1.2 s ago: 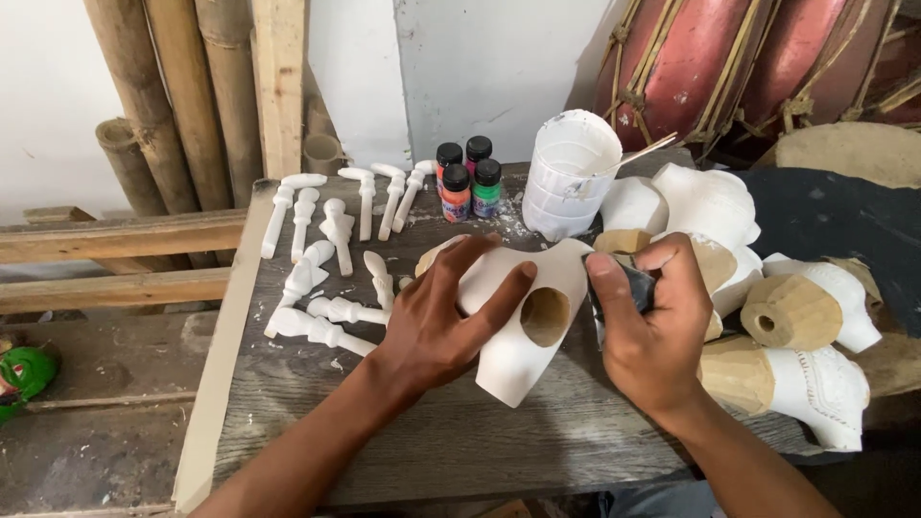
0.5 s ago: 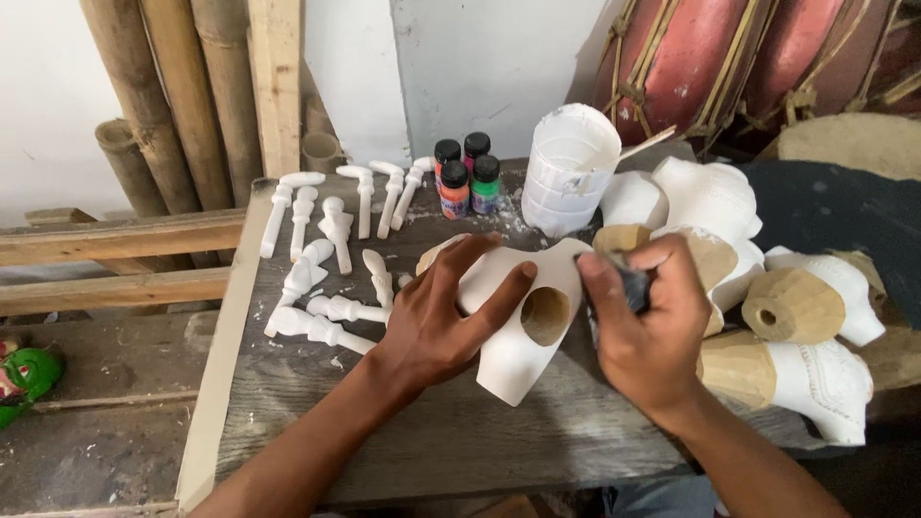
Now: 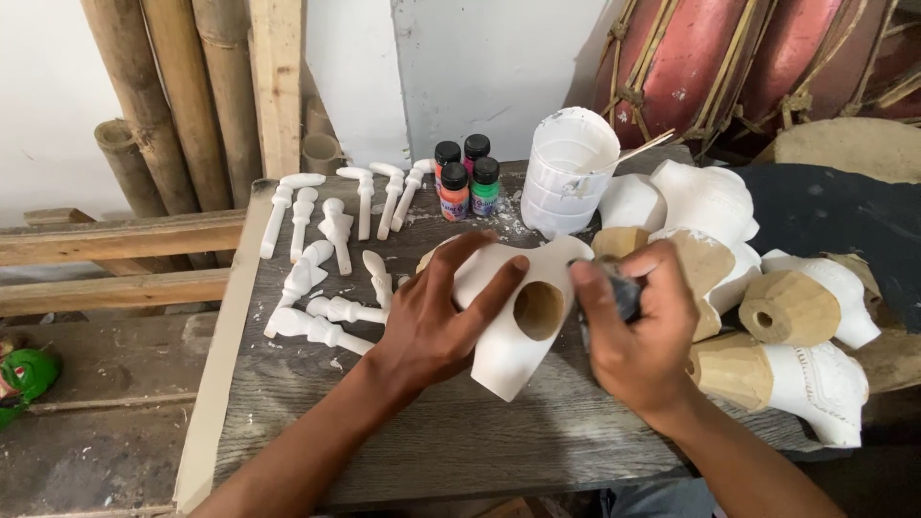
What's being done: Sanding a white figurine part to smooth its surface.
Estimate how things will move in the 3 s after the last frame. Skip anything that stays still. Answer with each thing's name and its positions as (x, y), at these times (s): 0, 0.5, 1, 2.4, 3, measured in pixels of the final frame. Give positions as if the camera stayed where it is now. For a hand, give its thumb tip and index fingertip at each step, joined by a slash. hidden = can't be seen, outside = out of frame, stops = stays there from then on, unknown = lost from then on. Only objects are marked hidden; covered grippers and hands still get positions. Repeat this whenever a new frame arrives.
folded dark gray sandpaper: (619, 294) (597, 317) (620, 291) (595, 310) (614, 298)
left hand: (491, 282)/(526, 264) (508, 293)/(505, 256) (491, 283)/(508, 255) (500, 284)/(502, 245) (490, 282)/(505, 253)
right hand: (585, 265)/(606, 291) (559, 305)/(587, 314) (584, 263)/(602, 279) (550, 305)/(580, 316) (572, 283)/(597, 298)

